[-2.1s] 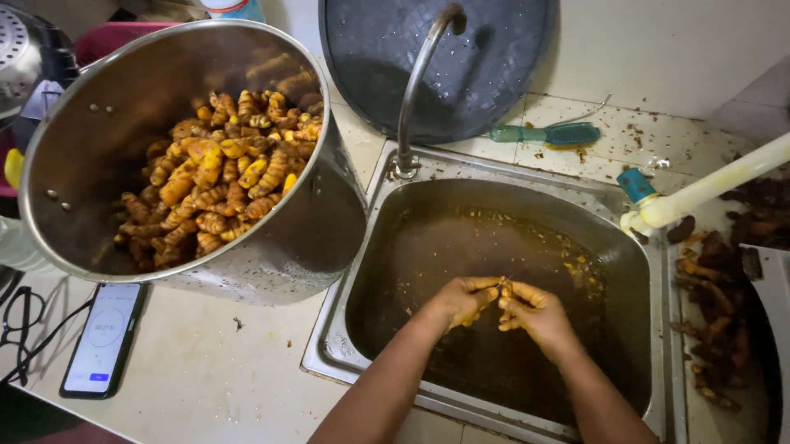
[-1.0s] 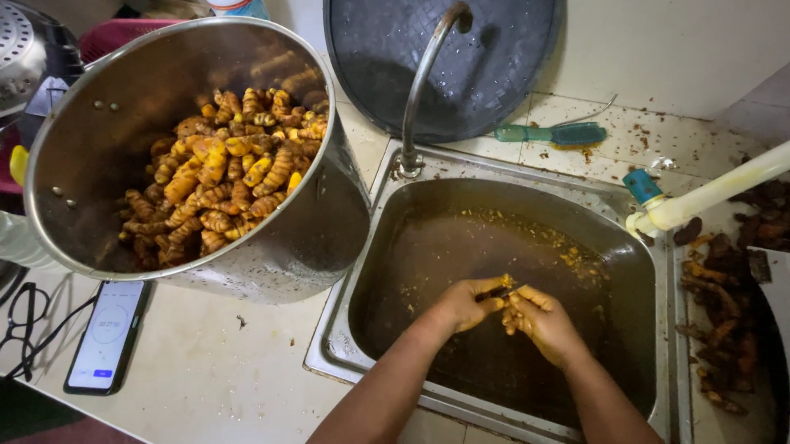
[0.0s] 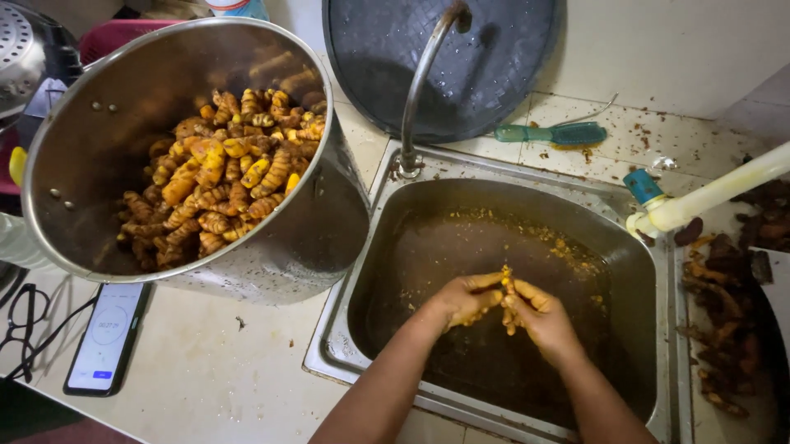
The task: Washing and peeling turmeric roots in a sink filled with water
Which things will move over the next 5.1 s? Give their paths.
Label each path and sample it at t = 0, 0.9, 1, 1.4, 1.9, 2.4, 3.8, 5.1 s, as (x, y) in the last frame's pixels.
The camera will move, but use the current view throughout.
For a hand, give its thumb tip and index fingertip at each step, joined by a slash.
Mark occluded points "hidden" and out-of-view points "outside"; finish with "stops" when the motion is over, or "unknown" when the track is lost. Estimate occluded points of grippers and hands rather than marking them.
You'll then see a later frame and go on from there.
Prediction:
small knife: (489, 289) (498, 290) (497, 285) (502, 285) (511, 286) hidden (498, 301) (443, 261)
turmeric root: (507, 294) (510, 288) (508, 286) (503, 304) (524, 299) (524, 323) (504, 311) (481, 299)
left hand: (501, 294)/(503, 274) (501, 290)/(504, 276) (496, 287)/(501, 277) (482, 301)/(478, 297) (514, 293)/(521, 274) (520, 310)/(535, 302) (494, 314)/(506, 284) (431, 291)/(432, 263)
right hand: (510, 299)/(508, 280) (512, 297)/(512, 278) (513, 294)/(514, 279) (503, 311)/(500, 303) (538, 283)/(524, 291) (535, 295)/(518, 305) (518, 294)/(506, 307) (464, 302)/(470, 303)

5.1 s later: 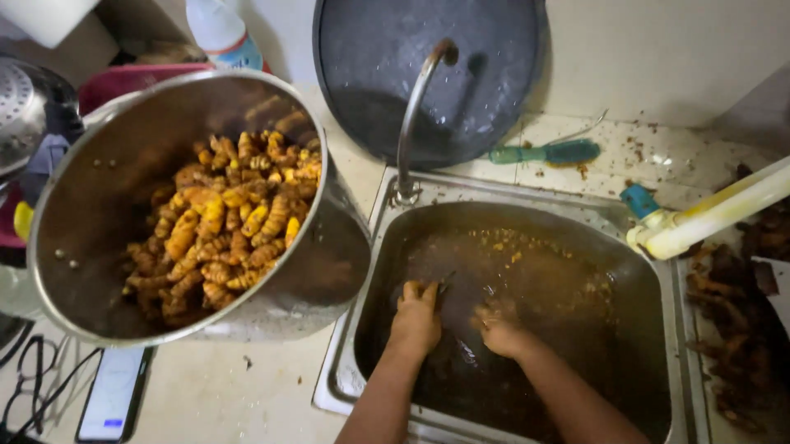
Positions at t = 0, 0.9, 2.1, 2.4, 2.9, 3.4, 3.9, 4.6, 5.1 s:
small knife: (444, 284) (464, 294) (495, 288) (504, 292) (494, 305) (501, 317) (489, 305) (491, 318) (493, 316)
turmeric root: (485, 317) (509, 336) (508, 314) (512, 315) (507, 314) (512, 319) (502, 311) (507, 327) (504, 316)
left hand: (434, 315)/(434, 286) (463, 304)/(465, 319) (494, 297)/(501, 318) (502, 315)/(502, 291) (495, 310)/(492, 305) (507, 326)/(502, 294) (491, 310)/(486, 304) (494, 327)/(496, 304) (498, 325)/(496, 299)
right hand: (468, 322)/(475, 322) (527, 311)/(492, 309) (523, 302)/(513, 304) (520, 304)/(508, 302) (514, 312)/(503, 308) (517, 316)/(505, 307) (505, 314)/(500, 303) (509, 319)/(502, 321) (511, 318)/(505, 315)

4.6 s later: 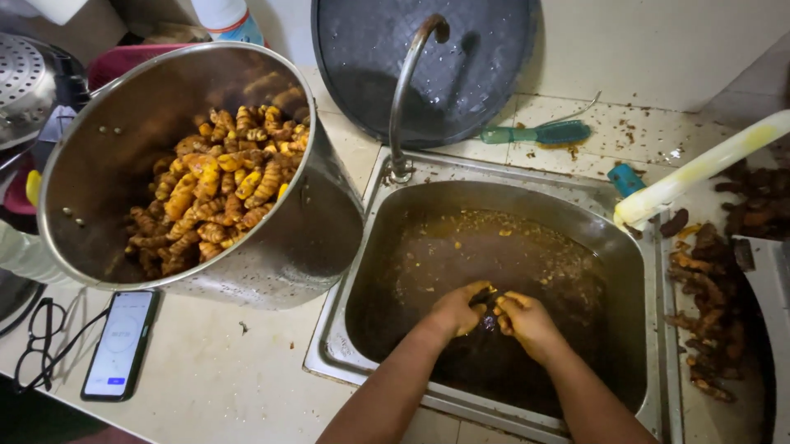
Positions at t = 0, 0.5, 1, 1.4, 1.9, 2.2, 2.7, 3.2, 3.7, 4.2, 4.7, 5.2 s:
small knife: (481, 297) (484, 296) (463, 284) (489, 296) (486, 295) (476, 282) (474, 277) (480, 275) (468, 277) (490, 293) (478, 290) (467, 287)
turmeric root: (497, 308) (496, 297) (498, 302) (501, 308) (501, 302) (494, 297) (492, 295) (489, 295) (491, 290) (501, 293) (498, 292) (498, 299)
left hand: (484, 306)/(487, 285) (488, 305)/(488, 280) (459, 296)/(458, 282) (491, 302)/(493, 281) (489, 305)/(489, 283) (478, 287)/(479, 275) (476, 280)/(478, 271) (480, 283)/(478, 275) (473, 279)/(469, 274) (493, 300)/(501, 291) (478, 282)/(480, 279) (494, 292)/(492, 285)
right hand: (500, 300)/(494, 302) (502, 300)/(497, 297) (501, 304)/(498, 298) (504, 300)/(500, 302) (507, 296)/(500, 296) (500, 296)/(488, 292) (498, 297)/(491, 289) (494, 298)/(486, 291) (499, 294)/(492, 286) (510, 295)/(499, 291) (507, 294)/(493, 292) (505, 298)/(493, 295)

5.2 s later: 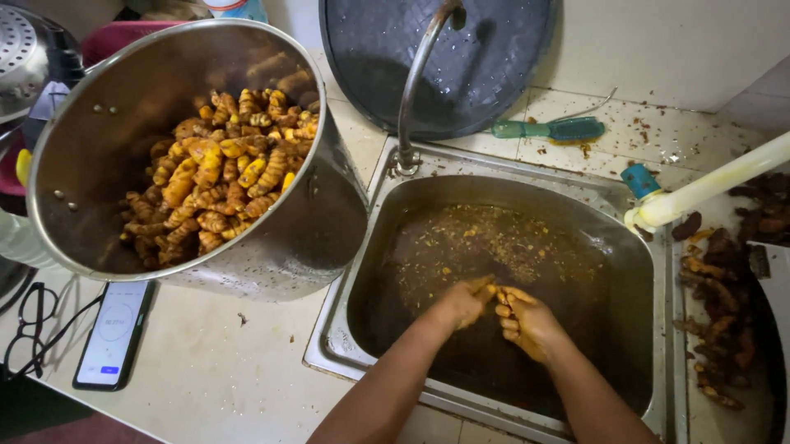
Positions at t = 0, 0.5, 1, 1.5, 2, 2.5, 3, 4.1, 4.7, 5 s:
small knife: (470, 283) (459, 280) (495, 297) (494, 285) (497, 290) hidden hidden hidden (498, 292) (489, 282)
left hand: (497, 290)/(495, 282) (457, 301)/(454, 284) (484, 313)/(487, 281) (487, 299)/(476, 282) (490, 307)/(485, 278) (487, 299)/(482, 281) (478, 315)/(482, 283) (491, 283)/(480, 272) (496, 299)/(497, 282) (487, 294)/(496, 284)

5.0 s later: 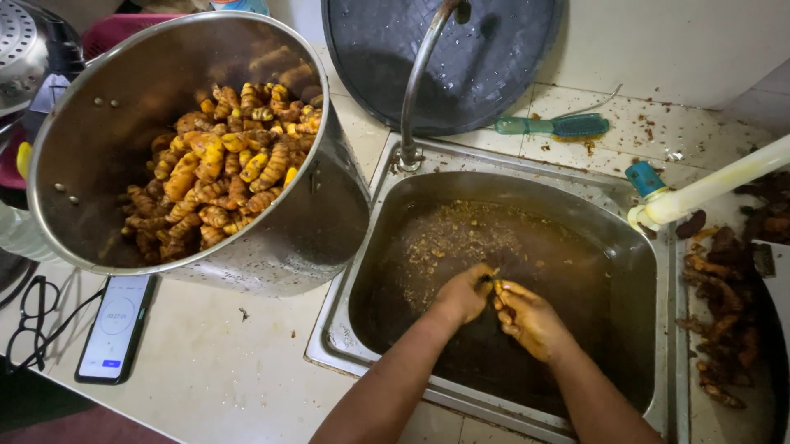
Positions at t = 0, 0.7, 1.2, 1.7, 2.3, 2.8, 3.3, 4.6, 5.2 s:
small knife: (490, 279) (473, 284) (495, 278) (504, 294) (507, 292) (504, 289) (492, 283) stops
turmeric root: (499, 291) (518, 306) (516, 287) (512, 291) (510, 296) (510, 296) (506, 294) (498, 298) (499, 298)
left hand: (488, 291)/(497, 281) (470, 298)/(470, 287) (493, 286)/(496, 268) (506, 302)/(509, 268) (499, 299)/(505, 276) (503, 298)/(505, 270) (500, 288)/(503, 274) (489, 291)/(494, 280) (494, 291)/(496, 278)
right hand: (502, 295)/(496, 288) (503, 309)/(510, 306) (522, 282)/(517, 267) (515, 286)/(510, 273) (511, 288)/(505, 276) (508, 295)/(506, 287) (510, 286)/(505, 283) (503, 298)/(500, 286) (504, 298)/(502, 284)

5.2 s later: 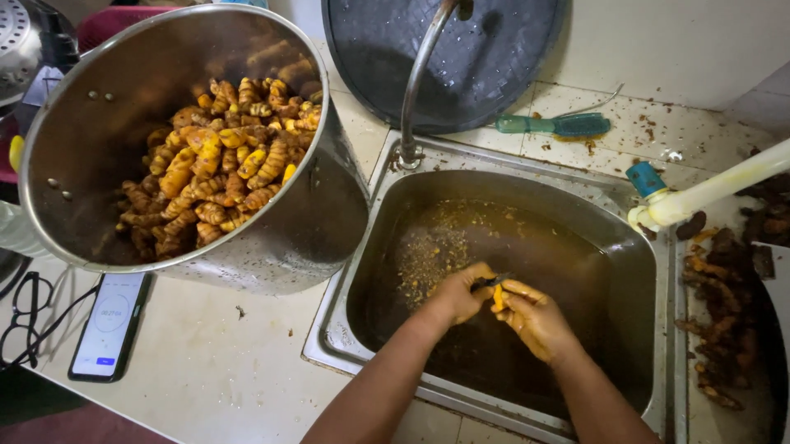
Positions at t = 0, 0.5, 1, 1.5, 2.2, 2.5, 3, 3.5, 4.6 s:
left hand: (493, 290)/(496, 278) (500, 288)/(500, 276) (498, 296)/(502, 280) (481, 303)/(485, 281) (498, 294)/(500, 281) (500, 303)/(504, 282) (489, 282)/(489, 270) (496, 298)/(504, 274) (492, 283)/(495, 271)

